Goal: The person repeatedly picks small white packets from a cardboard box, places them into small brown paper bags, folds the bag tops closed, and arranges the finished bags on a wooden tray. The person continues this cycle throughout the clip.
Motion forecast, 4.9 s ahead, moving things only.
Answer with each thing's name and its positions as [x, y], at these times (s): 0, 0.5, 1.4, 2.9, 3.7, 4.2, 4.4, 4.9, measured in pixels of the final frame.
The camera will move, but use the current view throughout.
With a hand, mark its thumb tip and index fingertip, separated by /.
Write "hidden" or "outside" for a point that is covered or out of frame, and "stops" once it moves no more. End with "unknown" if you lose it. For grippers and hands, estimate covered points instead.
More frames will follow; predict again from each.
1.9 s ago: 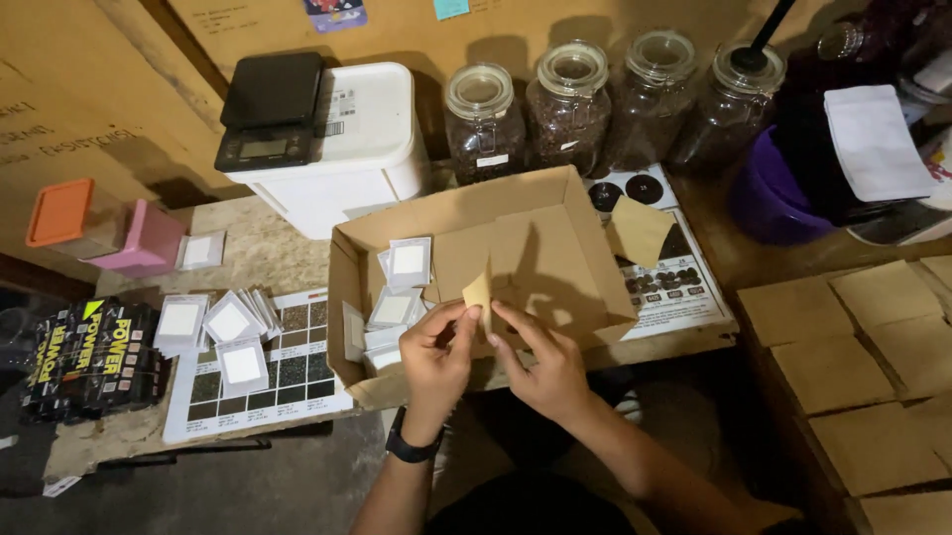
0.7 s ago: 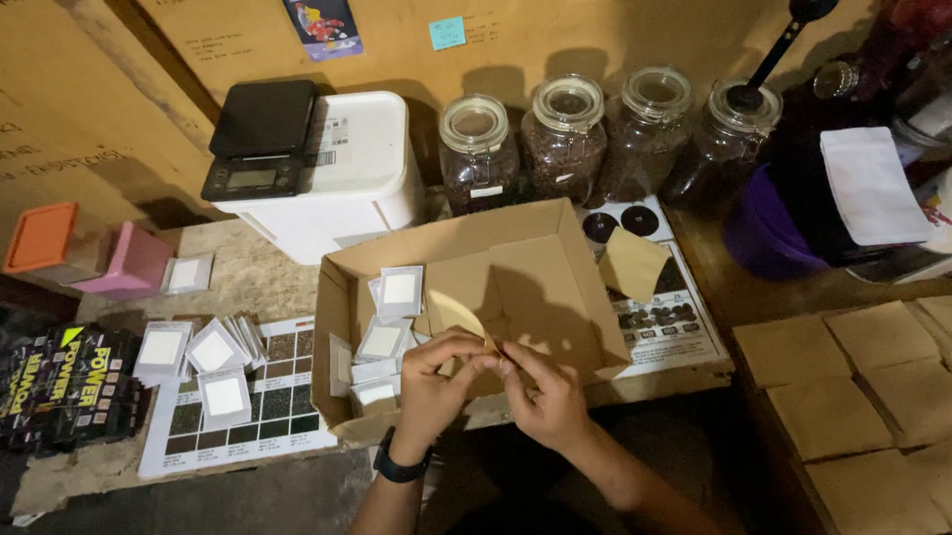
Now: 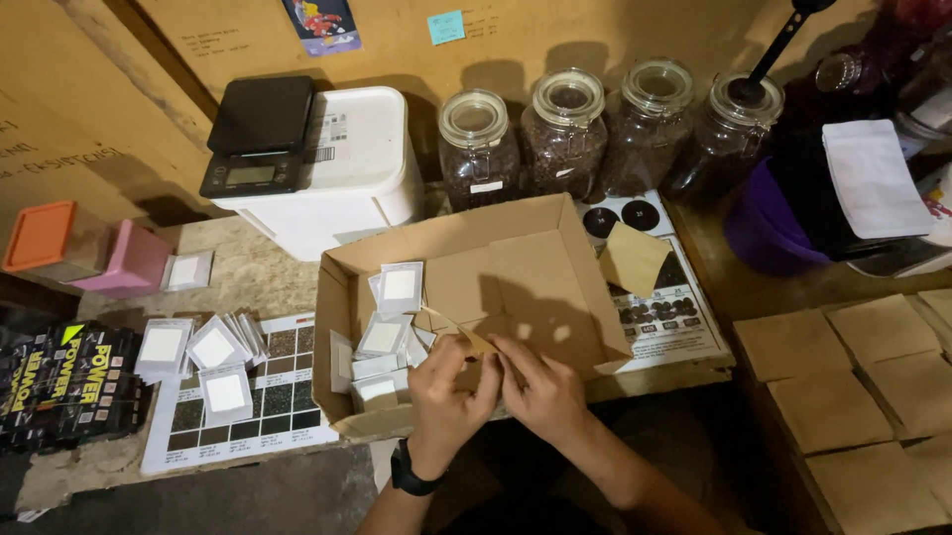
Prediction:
small brown paper bag: [463, 333] [466, 324] [459, 333] [447, 336] [343, 359] [319, 355] [324, 350] [323, 347]
left hand: [486, 352]/[481, 361] [450, 343]/[454, 313] [463, 343]/[435, 299] [444, 344]/[425, 300] [331, 361]/[324, 317] [277, 360]/[298, 328] [283, 356]/[302, 326] [284, 354]/[301, 324]
right hand: [500, 357]/[496, 338] [503, 355]/[495, 343] [514, 350]/[514, 357] [482, 371]/[481, 374] [383, 419]/[359, 393] [389, 296]/[421, 282] [400, 307]/[420, 271] [407, 299]/[410, 281]

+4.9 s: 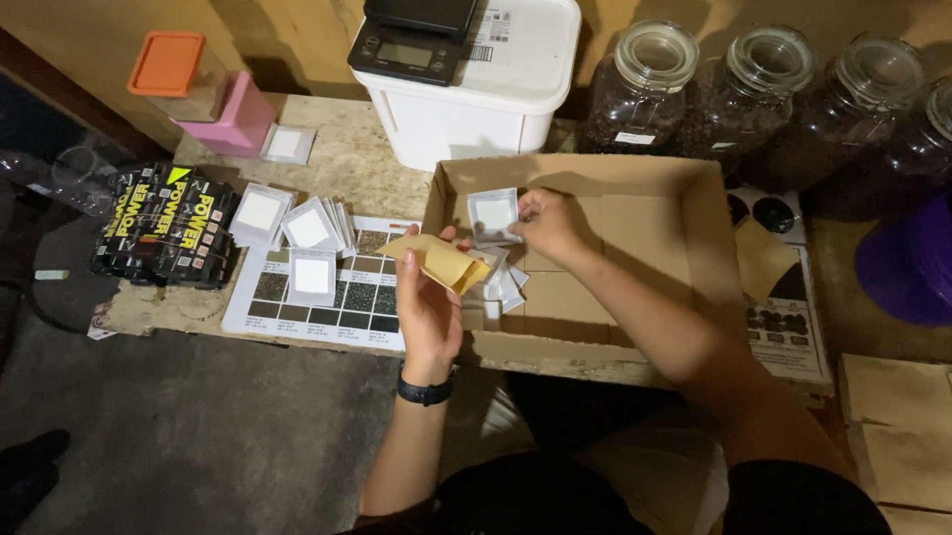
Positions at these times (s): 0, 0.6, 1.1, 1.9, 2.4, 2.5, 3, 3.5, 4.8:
small brown paper bag: [437, 259] [438, 258] [436, 254] [446, 257] [448, 258] [448, 258] [465, 263] [481, 274] [559, 294]
small white packet: [494, 213] [538, 221] [489, 276] [491, 286] [487, 282] [486, 284] hidden hidden hidden
left hand: [405, 254]/[416, 229] [398, 253]/[412, 235] [406, 253]/[410, 235] [419, 252]/[418, 228] [420, 255]/[428, 228] [419, 253]/[427, 227] [439, 256]/[439, 228] [444, 260]/[455, 238] [551, 269]/[544, 280]
right hand: [509, 233]/[516, 215] [553, 223]/[555, 210] [509, 293]/[498, 286] [492, 297]/[489, 283] [496, 297]/[491, 289] [491, 305]/[487, 292] [488, 311]/[488, 289] [509, 298]/[521, 268] [570, 291]/[571, 304]

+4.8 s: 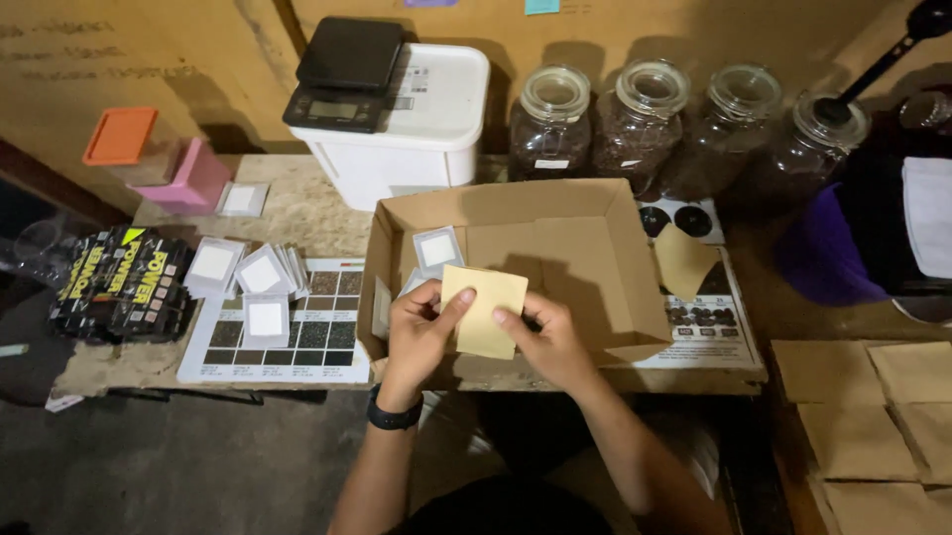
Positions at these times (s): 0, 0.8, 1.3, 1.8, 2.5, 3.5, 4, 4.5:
small brown paper bag: [483, 311] [581, 309] [673, 314] [740, 344] outside outside outside outside
left hand: [474, 288]/[469, 299] [547, 305]/[548, 307] [606, 330]/[603, 324] [633, 347]/[636, 343] [613, 336]/[609, 330] [616, 336]/[615, 329] [628, 334]/[625, 330] [627, 342]/[625, 334]
right hand: [492, 306]/[496, 318] [576, 304]/[567, 325] [645, 333]/[639, 318] [697, 361]/[687, 345] outside outside [682, 302]/[697, 276] [672, 300]/[676, 308]

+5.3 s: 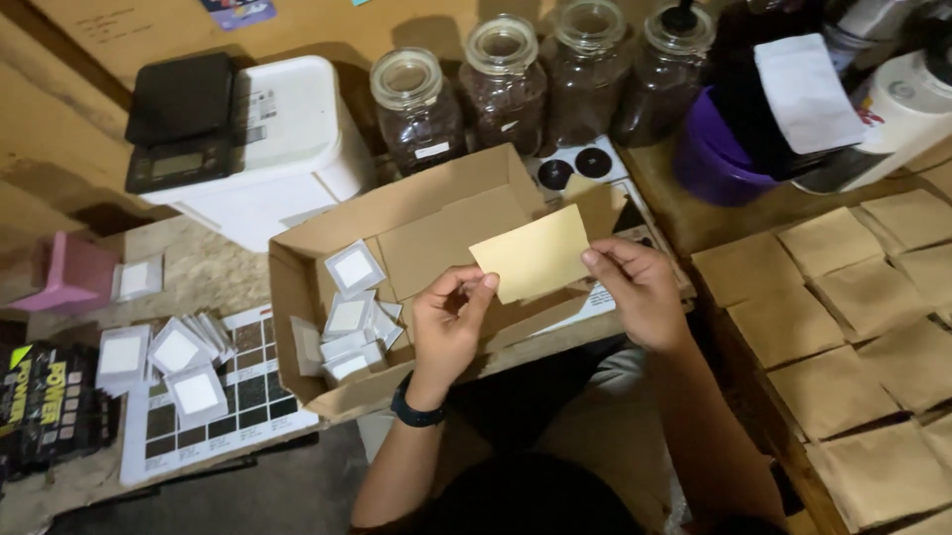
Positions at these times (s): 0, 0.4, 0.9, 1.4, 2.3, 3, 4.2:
small brown paper bag: [533, 254] [479, 276] [452, 262] [460, 267] [412, 310] [414, 321] [405, 334]
left hand: [492, 278]/[493, 274] [436, 283]/[421, 272] [450, 306]/[434, 284] [437, 306]/[446, 292] [433, 314]/[406, 261] [409, 307]/[404, 271] [392, 326]/[373, 287]
right hand: [587, 251]/[576, 252] [516, 270]/[511, 271] [452, 307]/[448, 304] [457, 310]/[457, 298] [453, 342]/[440, 341] [460, 324]/[442, 325] [423, 381]/[426, 364]

